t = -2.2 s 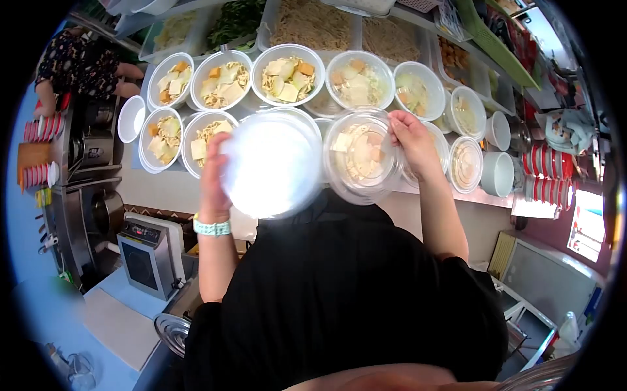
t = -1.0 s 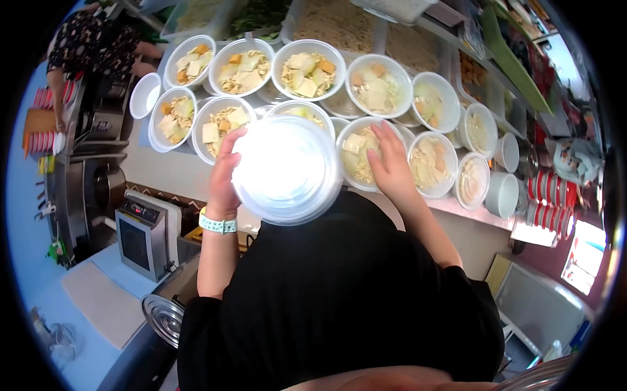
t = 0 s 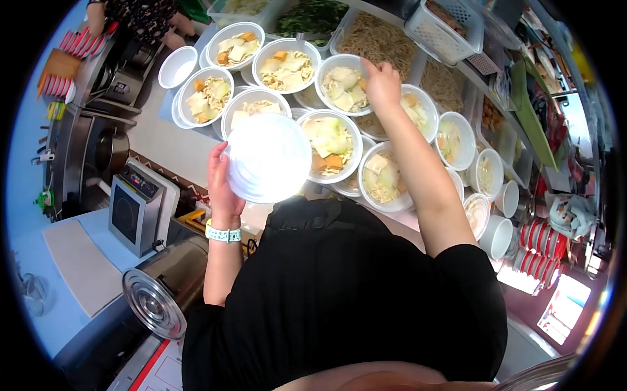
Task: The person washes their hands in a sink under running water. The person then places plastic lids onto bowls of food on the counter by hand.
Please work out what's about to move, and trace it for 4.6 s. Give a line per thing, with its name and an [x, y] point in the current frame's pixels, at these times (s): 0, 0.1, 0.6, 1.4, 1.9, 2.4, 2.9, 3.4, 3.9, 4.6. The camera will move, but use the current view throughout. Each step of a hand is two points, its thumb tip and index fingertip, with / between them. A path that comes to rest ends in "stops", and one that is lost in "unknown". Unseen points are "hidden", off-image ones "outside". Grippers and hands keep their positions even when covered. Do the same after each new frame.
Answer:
stack of clear plastic lids: [267, 157] [270, 159] [302, 171] [244, 174] [253, 173] [302, 170] [284, 181] [243, 179] [222, 160] [230, 157]
left hand: [224, 156]/[228, 142] [225, 155]/[231, 140] [253, 152]/[269, 135] [202, 175]/[206, 161] [207, 172]/[215, 158] [250, 155]/[265, 138] [237, 173]/[256, 164] [205, 177]/[222, 167] [186, 178]/[194, 169] [193, 172]/[201, 163]
right hand: [368, 82]/[367, 63] [369, 72]/[364, 56] [320, 153]/[322, 124] [349, 119]/[352, 116] [346, 130]/[343, 115] [329, 147]/[331, 124] [311, 156]/[313, 143] [263, 149]/[265, 145] [301, 43]/[300, 35] [274, 81]/[269, 63]

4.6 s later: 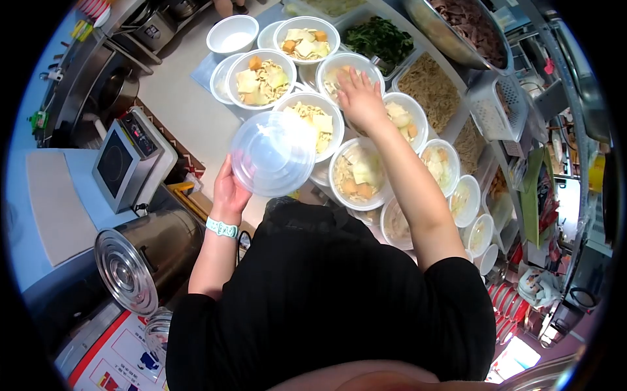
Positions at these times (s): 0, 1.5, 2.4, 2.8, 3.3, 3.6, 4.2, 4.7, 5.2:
stack of clear plastic lids: [272, 153] [271, 123] [225, 81] [225, 82] [239, 79] [241, 67] [253, 72] [255, 73] [259, 77]
clear plastic lid: [350, 83] [360, 95] stops
clear plastic lid: hidden [290, 128] [307, 126] stops
clear plastic lid: hidden hidden hidden hidden hidden hidden [271, 68] [310, 42] [308, 41]
left hand: [227, 155]/[239, 149] [239, 101]/[249, 103] [187, 77]/[196, 77] [188, 77]/[196, 77] [205, 74]/[210, 71] [206, 66]/[210, 65] [220, 73]/[225, 69] [224, 78]/[225, 67] [232, 76]/[232, 56]
right hand: [340, 95]/[340, 75] [313, 130]/[321, 118] [293, 132]/[301, 110] [306, 124]/[312, 103] [264, 82]/[282, 64] [272, 59]/[283, 46] [289, 43]/[287, 48] [334, 23]/[342, 18] [305, 38]/[308, 25]

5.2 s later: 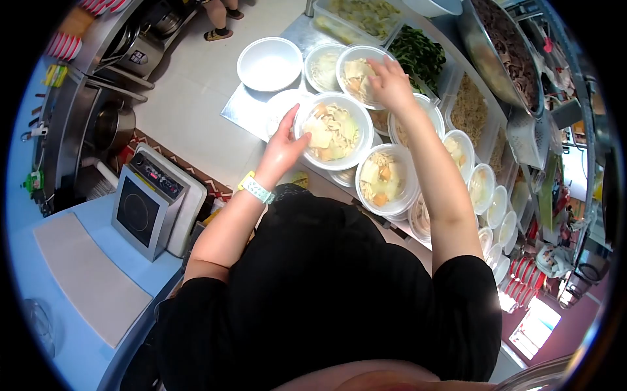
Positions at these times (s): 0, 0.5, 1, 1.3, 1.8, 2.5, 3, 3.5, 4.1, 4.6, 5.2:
empty white plastic bowl: [269, 65] [270, 65] [250, 8] [495, 229] [482, 337] [506, 277] [503, 276] [504, 322] [479, 366] [461, 385] outside
stack of empty white bowls: [498, 271] [498, 271] [498, 271] [498, 271] [498, 271] [498, 271] [500, 274] [504, 321] [478, 366] [461, 384] outside
left hand: [311, 137]/[299, 106] [241, 80]/[229, 83] [244, 52]/[245, 47] [468, 200]/[459, 182] [494, 316]/[491, 315] [519, 262]/[510, 261] [507, 261]/[506, 256] [508, 309]/[505, 304] [481, 362]/[478, 361] [465, 382]/[462, 379] [468, 387]/[467, 388]
right hand: [370, 78]/[369, 60] [412, 85]/[410, 67] [484, 205]/[487, 194] [482, 275]/[511, 246] [473, 344]/[474, 339] [503, 291]/[501, 287] [498, 285]/[493, 279] [499, 330]/[499, 322] [462, 371]/[460, 368] [451, 377]/[448, 374] [449, 368]/[446, 367]

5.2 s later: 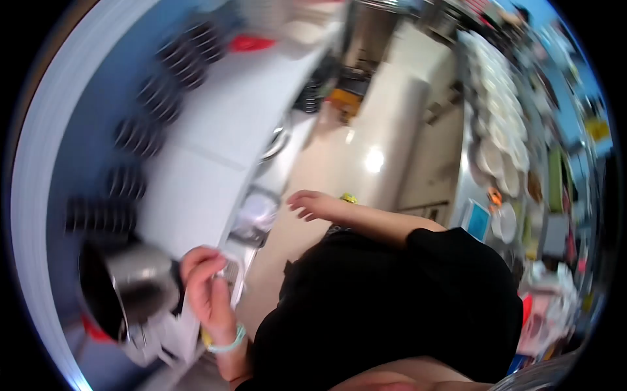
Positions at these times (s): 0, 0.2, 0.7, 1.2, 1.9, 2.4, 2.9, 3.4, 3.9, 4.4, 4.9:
digital kitchen scale with blue top: [476, 221] [476, 221] [476, 221] [476, 221] [475, 228] [470, 232] [470, 232] [466, 249] [462, 261] [472, 259] [469, 259]
grey cleaning cloth: [469, 272] [469, 272] [469, 272] [469, 272] [469, 272] [473, 270] [446, 290] [446, 295] stops
left hand: [224, 277]/[221, 264] [393, 196]/[417, 120] [467, 50]/[466, 44] [463, 56]/[465, 57] [488, 88]/[489, 92] [496, 161]/[494, 170] [486, 209]/[484, 204] [485, 231]/[494, 233] [490, 246]/[489, 250] [489, 202]/[491, 204] [504, 187]/[507, 186]
right hand: [296, 203]/[289, 204] [347, 169]/[337, 169] [466, 139]/[461, 136] [478, 176]/[474, 178] [478, 216]/[479, 228] [475, 260]/[477, 280] [448, 299]/[451, 307] [470, 263]/[472, 272] [459, 276]/[456, 275] [481, 249]/[485, 249] [488, 228]/[489, 224]

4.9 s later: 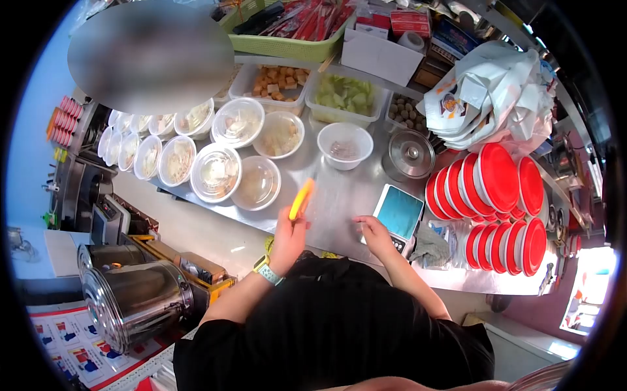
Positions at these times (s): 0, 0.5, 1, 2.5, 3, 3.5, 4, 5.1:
orange-handled scissors: [302, 199] [337, 222] [551, 272] [553, 170] hidden hidden hidden hidden
left hand: [303, 221]/[301, 213] [338, 235]/[343, 227] [380, 254]/[394, 248] [363, 300]/[360, 292] [293, 303]/[291, 297] [183, 284]/[182, 277] [135, 242]/[133, 237] [91, 151]/[94, 149]
right hand: [362, 226]/[356, 220] [369, 257]/[382, 211] [550, 267]/[552, 258] [559, 171]/[558, 166] [534, 275]/[526, 266] [272, 266]/[267, 268] [161, 207]/[162, 213] [87, 146]/[88, 150]

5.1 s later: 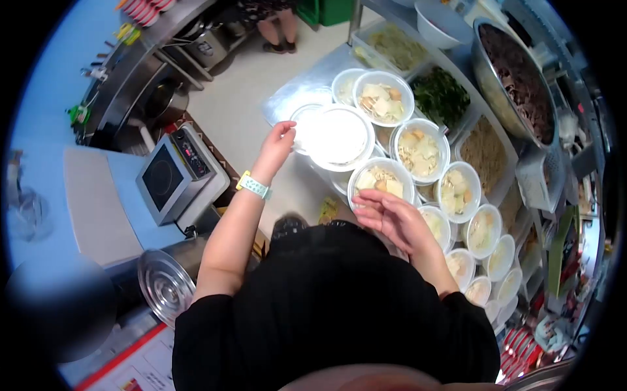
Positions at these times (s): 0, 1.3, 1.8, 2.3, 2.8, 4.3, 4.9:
stack of clear plastic lids: [338, 136] [319, 138] [315, 156] [321, 176] [324, 180] hidden [306, 114]
clear plastic lid: [383, 98] [383, 98] [383, 98] [385, 97] [379, 93] [323, 54] [335, 48]
white bowl of noodles and tofu: [338, 137] [316, 132] [312, 150] [318, 171] [322, 176] hidden [304, 109]
white bowl of noodles and tofu: [383, 99] [383, 99] [383, 99] [387, 102] [381, 97] [323, 55] [334, 49]
left hand: [293, 131]/[296, 127] [298, 81]/[310, 87] [320, 76]/[332, 94] [364, 72]/[363, 81] [361, 73]/[362, 77] [303, 56]/[305, 57] [285, 51]/[291, 60]
right hand: [386, 200]/[364, 193] [312, 140]/[318, 133] [328, 154]/[326, 143] [331, 177]/[331, 159] [333, 186]/[334, 167] unknown

